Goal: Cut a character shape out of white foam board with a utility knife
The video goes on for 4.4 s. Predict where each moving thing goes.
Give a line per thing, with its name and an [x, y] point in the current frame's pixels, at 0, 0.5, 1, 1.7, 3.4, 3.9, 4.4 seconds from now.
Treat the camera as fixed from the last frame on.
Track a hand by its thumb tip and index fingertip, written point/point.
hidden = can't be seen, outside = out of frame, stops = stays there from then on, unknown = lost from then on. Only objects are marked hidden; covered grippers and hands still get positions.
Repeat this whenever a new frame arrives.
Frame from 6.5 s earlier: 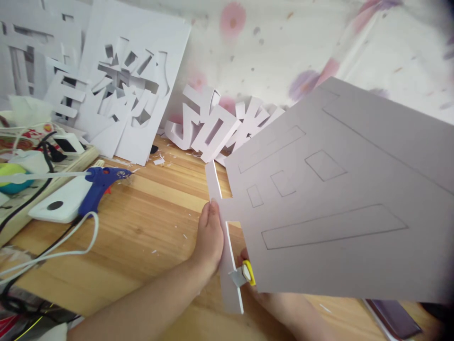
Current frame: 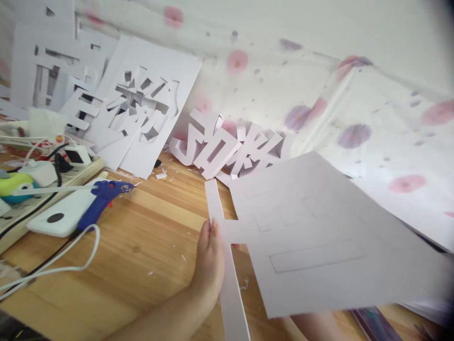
white foam board with pencil outlines: [309, 232] [204, 202] [195, 274] [212, 276] hidden hidden [264, 202]
yellow and black utility knife: hidden [314, 272] [382, 310] [287, 287] [277, 259] [291, 255] [284, 257]
left hand: [218, 219]/[229, 230] [162, 201]/[155, 218] [154, 229]/[147, 243] [176, 230]/[170, 234] unknown

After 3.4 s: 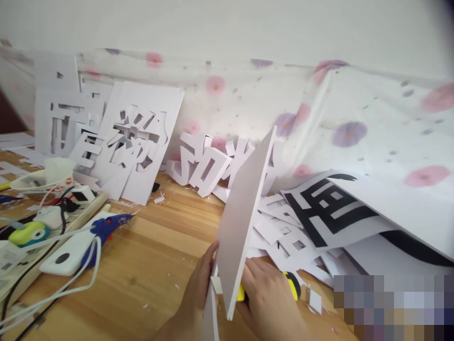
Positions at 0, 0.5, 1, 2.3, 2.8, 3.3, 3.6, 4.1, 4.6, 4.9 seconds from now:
white foam board with pencil outlines: hidden hidden [249, 225] [266, 234] [259, 220] [252, 206] [217, 231] [208, 296] [204, 308] [205, 306]
yellow and black utility knife: [264, 289] [276, 285] [269, 288] outside [269, 335] [264, 321] [282, 297] [268, 279] [252, 292] [251, 292]
right hand: [248, 291]/[237, 287] [254, 278]/[247, 281] [252, 272]/[246, 274] [236, 304]/[224, 305] unknown

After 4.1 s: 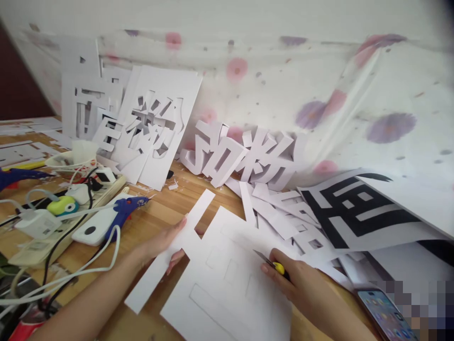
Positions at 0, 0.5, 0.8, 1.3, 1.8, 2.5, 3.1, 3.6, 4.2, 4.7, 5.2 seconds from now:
white foam board with pencil outlines: [220, 279] [215, 290] [216, 288] [217, 284] [218, 281] [198, 276] [197, 270] [196, 270] hidden hidden hidden
yellow and black utility knife: [282, 271] [263, 281] [262, 281] [280, 279] [300, 281] [295, 340] outside outside outside outside outside
left hand: [190, 220]/[202, 239] [191, 216]/[190, 214] [207, 228]/[209, 221] [215, 246]/[212, 221] [209, 243]/[212, 220] [211, 235]/[216, 207] [238, 276]/[230, 242] [238, 277]/[229, 243] unknown
right hand: [263, 265]/[274, 277] [250, 275]/[257, 280] [258, 280]/[257, 279] [267, 274]/[263, 269] [280, 266]/[280, 262] [265, 313]/[268, 328] unknown

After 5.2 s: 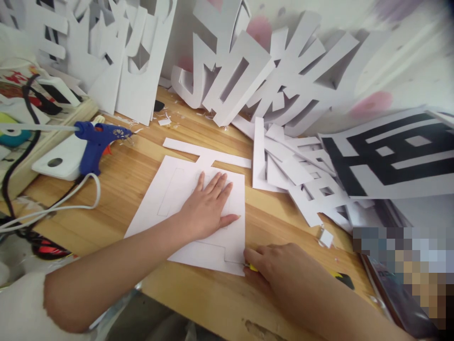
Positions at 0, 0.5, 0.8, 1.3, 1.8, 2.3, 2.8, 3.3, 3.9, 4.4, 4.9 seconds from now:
yellow and black utility knife: [285, 272] [299, 281] [301, 283] [302, 281] [300, 277] [302, 278] [301, 279] [293, 278] [275, 274] [286, 279] [293, 274]
right hand: [254, 266]/[258, 275] [270, 275]/[255, 276] [275, 284]/[254, 274] [278, 276]/[259, 273] [287, 274]/[263, 271] [289, 275]/[267, 274] [277, 270]/[271, 274] [270, 269]/[272, 274] [253, 269]/[255, 272] [261, 271]/[255, 275] [270, 271]/[257, 270]

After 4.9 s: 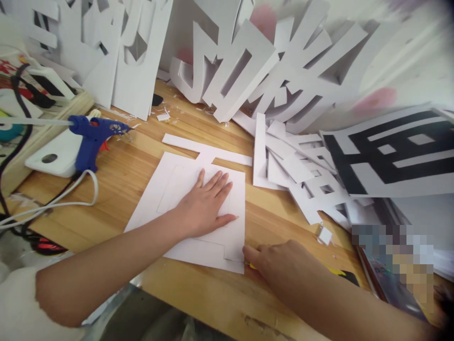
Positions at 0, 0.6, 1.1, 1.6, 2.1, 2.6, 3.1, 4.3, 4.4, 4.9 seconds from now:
yellow and black utility knife: [292, 272] [296, 275] [290, 276] [282, 271] [283, 271] [296, 274] [307, 280] [299, 274] [298, 273] [302, 280]
right hand: [270, 269]/[257, 267] [271, 267]/[265, 267] [265, 268]/[270, 273] [251, 265]/[256, 269] [252, 265]/[255, 270] [273, 274]/[256, 270] [283, 273]/[273, 270] unknown

